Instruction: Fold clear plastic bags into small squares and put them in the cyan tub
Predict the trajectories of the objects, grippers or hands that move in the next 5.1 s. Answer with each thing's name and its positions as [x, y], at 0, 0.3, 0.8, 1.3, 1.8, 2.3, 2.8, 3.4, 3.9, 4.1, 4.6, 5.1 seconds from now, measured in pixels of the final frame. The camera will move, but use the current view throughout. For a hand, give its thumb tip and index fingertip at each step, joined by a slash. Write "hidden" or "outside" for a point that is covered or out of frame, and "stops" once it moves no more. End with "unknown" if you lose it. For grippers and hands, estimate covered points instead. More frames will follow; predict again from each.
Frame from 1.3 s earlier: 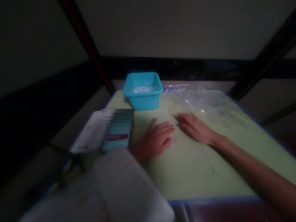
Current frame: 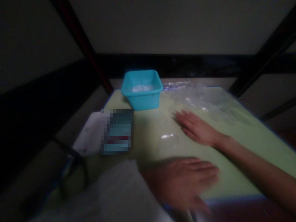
left hand: [214, 212]/[219, 178] [211, 218]/[220, 186] outside/[224, 199] [179, 159]/[183, 136] [178, 161]/[183, 137] [169, 124]/[180, 128] [158, 110]/[173, 121] [163, 116]/[178, 129] [166, 118]/[182, 129] [168, 119]/[185, 131] [164, 114]/[184, 127] [168, 126]/[182, 134]
right hand: [183, 130]/[174, 118] [183, 131]/[174, 118] [183, 130]/[174, 118] [191, 122]/[187, 106] [187, 125]/[184, 106] [196, 113]/[189, 122] [195, 117]/[191, 125] [205, 187]/[207, 186] [204, 183]/[208, 187] [203, 186]/[207, 188] [203, 184]/[206, 187] [226, 174]/[216, 176]

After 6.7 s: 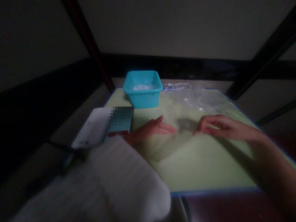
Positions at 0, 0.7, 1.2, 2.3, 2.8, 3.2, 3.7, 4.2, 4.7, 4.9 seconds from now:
clear plastic bag: [177, 136] [175, 120] [176, 119] [176, 119] [175, 121] [176, 122] [176, 123] [175, 123] [175, 120] [175, 120]
left hand: [163, 117]/[174, 132] [158, 108]/[173, 129] unknown
right hand: [203, 132]/[202, 135] [193, 107]/[195, 108] [191, 105]/[195, 106] [196, 123]/[196, 116] [193, 125]/[195, 118] [191, 122]/[193, 115] [188, 116]/[192, 114] [186, 118]/[183, 116] [191, 115]/[189, 107] [190, 118]/[188, 106]

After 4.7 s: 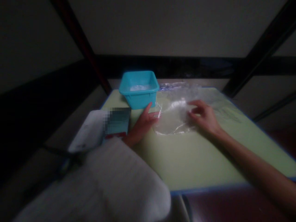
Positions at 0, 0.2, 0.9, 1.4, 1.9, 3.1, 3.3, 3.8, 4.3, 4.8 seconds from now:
left hand: [160, 118]/[152, 104] [159, 119]/[152, 103] [151, 121]/[151, 108] [154, 129]/[154, 115] [153, 129]/[152, 115] [154, 134]/[159, 121] [164, 136]/[168, 126] [174, 152]/[178, 134] stops
right hand: [189, 113]/[186, 105] [187, 117]/[186, 104] [192, 122]/[193, 113] [192, 127]/[191, 118] [192, 129]/[190, 118] [194, 128]/[192, 119] [193, 124]/[193, 117] [193, 134]/[186, 113] [200, 135]/[192, 112] [196, 124]/[192, 122]

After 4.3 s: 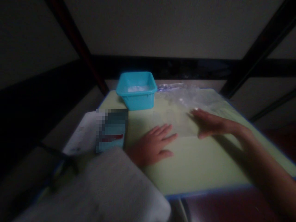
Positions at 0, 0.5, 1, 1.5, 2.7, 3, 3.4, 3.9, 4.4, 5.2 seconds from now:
right hand: [199, 136]/[190, 113] [194, 126]/[191, 123] [191, 127]/[188, 121] [192, 135]/[185, 122] [193, 135]/[187, 123] [191, 127]/[189, 118] [187, 121]/[188, 111] [189, 119]/[186, 111] [180, 126]/[175, 116] [183, 127]/[178, 113]

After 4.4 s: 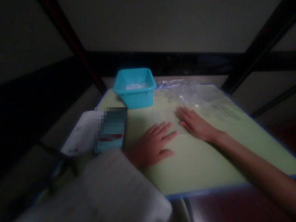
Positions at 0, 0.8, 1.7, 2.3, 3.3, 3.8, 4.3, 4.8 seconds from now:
clear plastic bag: [172, 120] [173, 122] [169, 123] [173, 121] [174, 122] [174, 122] [175, 121] [178, 120]
right hand: [180, 124]/[175, 113] [183, 124]/[178, 111] [173, 127]/[171, 113] [187, 126]/[183, 111] [198, 135]/[199, 138] [200, 136]/[196, 136] [198, 129]/[195, 132] [202, 120]/[199, 121]

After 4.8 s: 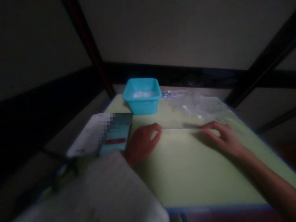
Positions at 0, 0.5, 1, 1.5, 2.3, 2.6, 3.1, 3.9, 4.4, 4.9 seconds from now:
clear plastic bag: [180, 129] [193, 151] [188, 146] [180, 146] stops
left hand: [159, 132]/[161, 133] [163, 135]/[161, 137] [164, 129]/[158, 130] [160, 134]/[159, 128] [167, 143]/[168, 143] [168, 142]/[171, 130] [173, 150]/[171, 133] [172, 149]/[170, 133] [164, 138]/[166, 130] [163, 137]/[165, 130]
right hand: [204, 131]/[202, 132] [224, 133]/[227, 137] [205, 127]/[207, 130] [195, 126]/[198, 128] [196, 128]/[197, 131] [191, 138]/[182, 127] [184, 151]/[177, 130] [199, 142]/[190, 126] [203, 126]/[195, 126] [203, 126]/[196, 124]

